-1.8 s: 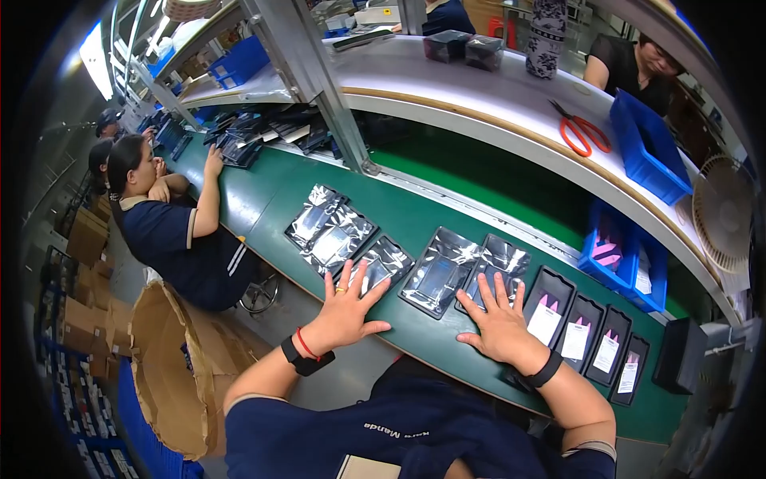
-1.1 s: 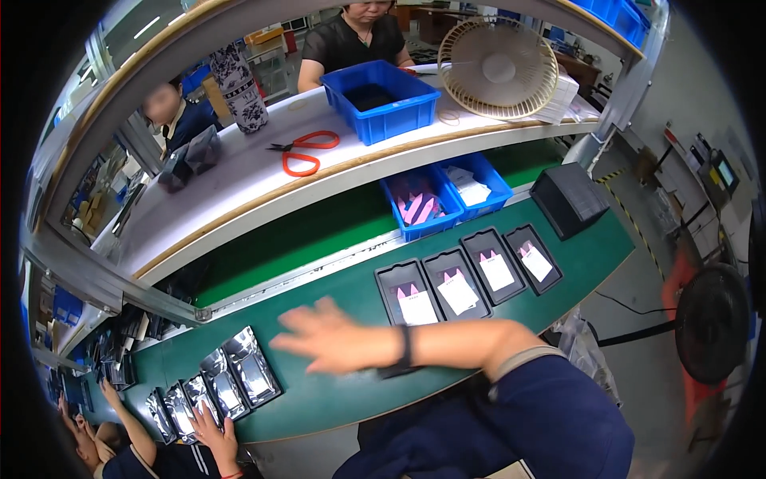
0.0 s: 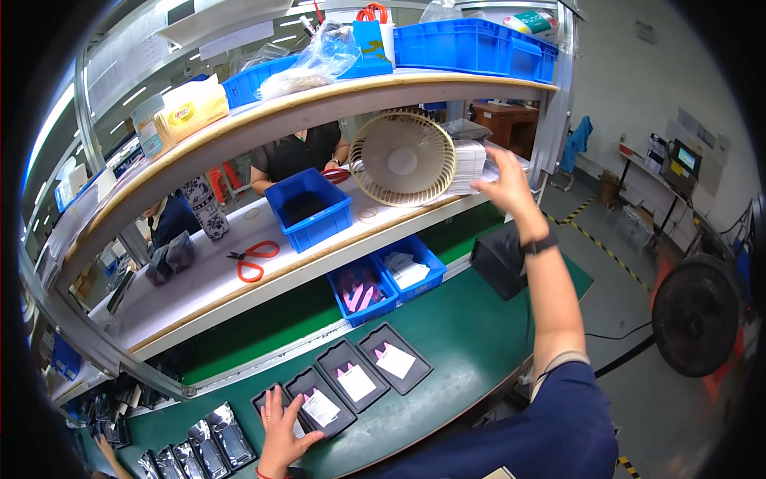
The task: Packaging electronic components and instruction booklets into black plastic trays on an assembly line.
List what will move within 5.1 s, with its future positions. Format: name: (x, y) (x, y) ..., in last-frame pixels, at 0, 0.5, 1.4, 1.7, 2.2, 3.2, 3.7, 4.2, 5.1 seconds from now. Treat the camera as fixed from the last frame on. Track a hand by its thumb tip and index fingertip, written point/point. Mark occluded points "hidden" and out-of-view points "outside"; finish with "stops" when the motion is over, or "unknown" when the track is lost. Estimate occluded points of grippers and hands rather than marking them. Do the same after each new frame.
black tray with pink parts and booklet: (276, 414) (279, 416) (279, 416) (279, 416) (279, 416) (279, 416) (279, 416) (279, 416) (266, 429)
black tray with pink parts and booklet: (318, 404) (313, 399) (313, 399) (313, 399) (313, 399) (313, 399) (313, 399) (313, 399) (299, 414)
black tray with pink parts and booklet: (352, 376) (352, 376) (352, 376) (352, 376) (352, 376) (352, 376) (352, 376) (341, 371) (328, 383)
black tray with pink parts and booklet: (395, 358) (395, 358) (395, 358) (395, 358) (395, 358) (395, 358) (395, 358) (384, 357) (367, 373)
thick stack of white booklets: (469, 168) (465, 164) (405, 332) (402, 344) (379, 349) (374, 360) (407, 332) (411, 267) (403, 268)
small stack of white booklets: hidden hidden hidden hidden (432, 304) (464, 174) stops
left hand: (326, 438)/(299, 401) (326, 433)/(307, 407) (409, 342)/(391, 308) (406, 366)/(392, 339) (385, 361)/(356, 330) (371, 364)/(351, 340) (403, 356)/(370, 313) (409, 407)/(399, 379) (382, 424)/(376, 395)
right hand: (476, 185)/(489, 152) (452, 188)/(453, 157) (429, 322)/(425, 306) (411, 335)/(406, 318) (435, 314)/(442, 290) (456, 184)/(485, 167) (418, 347)/(399, 306) (401, 266)/(416, 259) (395, 261)/(411, 264)

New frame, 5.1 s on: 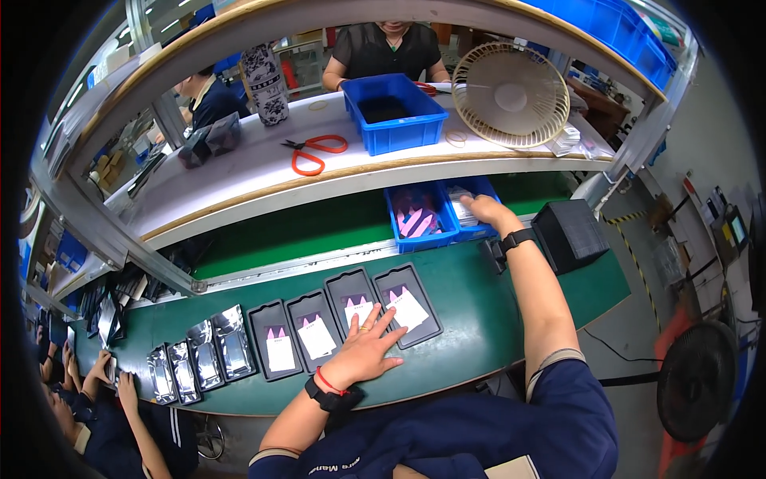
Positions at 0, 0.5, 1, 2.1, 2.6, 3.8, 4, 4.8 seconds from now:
black tray with pink parts and booklet: (275, 340) (256, 344) (256, 344) (256, 344) (256, 344) (256, 344) (256, 344) (249, 353)
black tray with pink parts and booklet: (315, 331) (293, 339) stops
black tray with pink parts and booklet: (356, 305) (345, 306) (260, 349) stops
black tray with pink parts and booklet: (407, 307) (399, 309) (393, 305) (393, 305) (393, 305) (374, 330) (301, 356) (301, 356)
black plastic tray: hidden hidden hidden (484, 264) (471, 289) (421, 308) (345, 341) (345, 341)
black plastic tray: hidden (570, 231) (565, 232) (488, 265) (485, 287) (537, 283) (531, 284) (460, 323)
left hand: (401, 364)/(404, 332) (390, 369)/(392, 336) (563, 242)/(547, 254) (485, 291)/(482, 292) (482, 299)/(474, 306) (436, 364)/(439, 333) (345, 342)/(313, 315) (245, 356)/(216, 351)
right hand: (460, 197)/(473, 206) (580, 223)/(590, 213) (564, 234)/(579, 226) (490, 276)/(500, 277) (486, 282)/(493, 289) (562, 277)/(548, 276) (557, 280)/(547, 278) (432, 199)/(433, 190)

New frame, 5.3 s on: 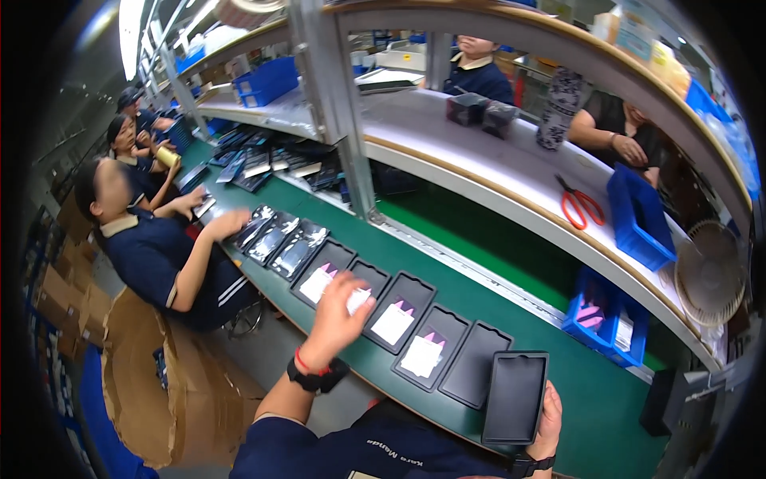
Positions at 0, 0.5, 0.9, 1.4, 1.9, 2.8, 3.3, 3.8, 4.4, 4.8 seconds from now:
black plastic tray: hidden (566, 405) (548, 393) (518, 386) (518, 386) (518, 386) (518, 386) (516, 377) stops
black plastic tray: hidden hidden hidden (584, 409) (578, 419) (555, 412) (555, 412) (544, 402) stops
black plastic tray: hidden hidden hidden hidden hidden (606, 438) (581, 431) (569, 423) (581, 415) (581, 415)
black plastic tray: (516, 398) (574, 405) (587, 422) (592, 410) (602, 443) (612, 441) (613, 474) (615, 458) (605, 434) (615, 447)
left hand: (368, 302)/(363, 286) (570, 412)/(555, 412) (564, 388)/(546, 395) (593, 419)/(576, 421) (594, 417)/(576, 422) (607, 451)/(595, 451) (568, 464)/(572, 452) (549, 448)/(562, 436) (598, 452)/(587, 449) (599, 449)/(599, 438)
right hand: (550, 386)/(537, 382) (572, 414)/(570, 424) (605, 424)/(597, 434) (592, 420)/(586, 429) (617, 448)/(608, 455) (609, 459)/(601, 461) outside (622, 474)/(616, 473) (599, 455)/(593, 458) (615, 464)/(611, 464)

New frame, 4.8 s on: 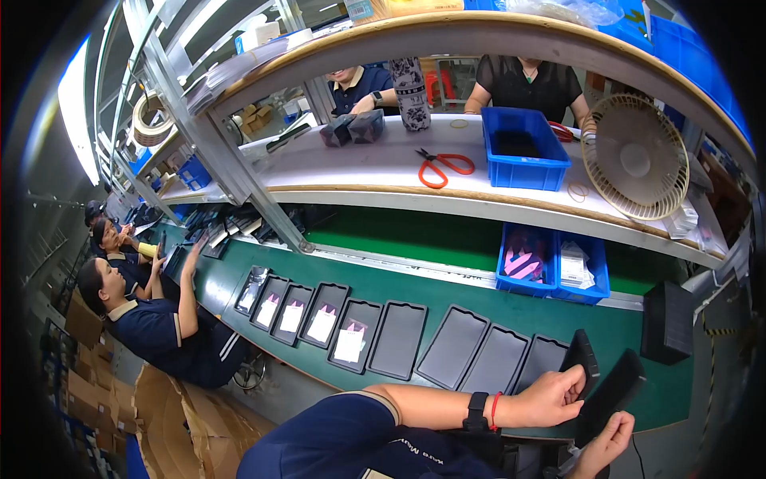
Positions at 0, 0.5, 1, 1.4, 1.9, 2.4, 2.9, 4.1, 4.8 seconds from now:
black plastic tray: (610, 396) (593, 378) (594, 377) (606, 394) (592, 387) (618, 400) (604, 382) stops
black plastic tray: hidden hidden hidden (575, 359) (565, 373) (545, 374) (644, 402) (622, 385) (622, 385)
left hand: (582, 404)/(577, 391) (582, 409)/(593, 404) (585, 409)/(576, 402) (577, 385)/(564, 386) (572, 418)/(568, 411) (554, 394)/(557, 390) (542, 430)/(580, 403) (413, 389)/(421, 357) (392, 380)/(396, 355)
right hand: (617, 415)/(614, 417) (596, 408)/(589, 411) (587, 414)/(586, 413) (628, 409)/(620, 408) (565, 411)/(586, 387) (634, 388)/(650, 383) (643, 422)/(663, 408) (532, 265)/(540, 257) (528, 261)/(520, 247)

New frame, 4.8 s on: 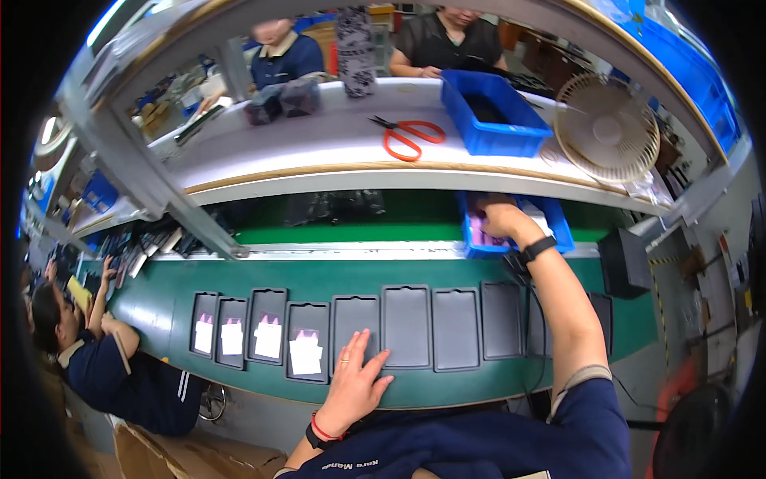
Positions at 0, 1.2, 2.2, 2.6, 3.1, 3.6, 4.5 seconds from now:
bunch of pink component packets: (483, 228) (490, 229) (404, 327) (319, 348) (373, 332) (410, 327) (502, 320)
left hand: (390, 380)/(387, 353) (404, 379)/(405, 355) (407, 332)/(424, 323) (327, 353)/(330, 340) (383, 334)/(389, 324) (421, 333)/(424, 321) (504, 326)/(504, 315)
right hand: (490, 226)/(478, 213) (490, 232)/(489, 213) (405, 295)/(402, 302) (366, 308)/(371, 291) (412, 319)/(420, 298) (473, 324)/(480, 324) (522, 318)/(524, 321)

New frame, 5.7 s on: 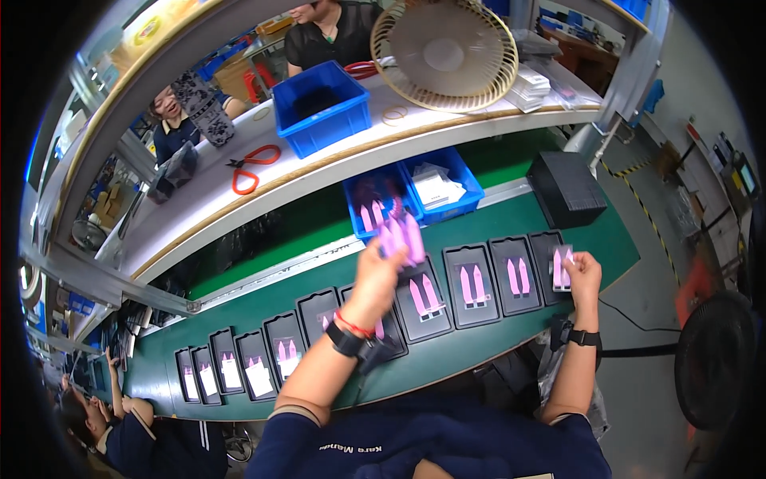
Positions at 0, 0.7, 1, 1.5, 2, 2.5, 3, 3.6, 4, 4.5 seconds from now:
bunch of pink component packets: (401, 239) (391, 208) (388, 206) (371, 212) stops
thin bunch of white booklets: hidden (428, 188) (429, 192) (433, 187) (357, 294) (289, 354) (244, 399) (258, 379) (288, 361) (311, 342)
white instruction booklet: hidden hidden hidden hidden hidden (294, 337) (264, 362) (288, 359) (287, 362) (285, 366)
left hand: (408, 249)/(402, 235) (395, 210)/(367, 181) (392, 215)/(373, 181) (385, 252)/(377, 232) (358, 297)/(357, 280) (281, 351)/(296, 335) (240, 396)/(245, 382) (261, 377)/(264, 366) (289, 358)/(291, 346) (317, 342)/(314, 330)
right hand: (564, 263)/(567, 262) (426, 195)/(430, 170) (432, 201)/(433, 177) (439, 185)/(437, 174) (366, 286)/(358, 272) (301, 324)/(300, 320) (267, 347)/(260, 341) (291, 349)/(283, 340) (297, 344)/(301, 340) (330, 332)/(330, 328)

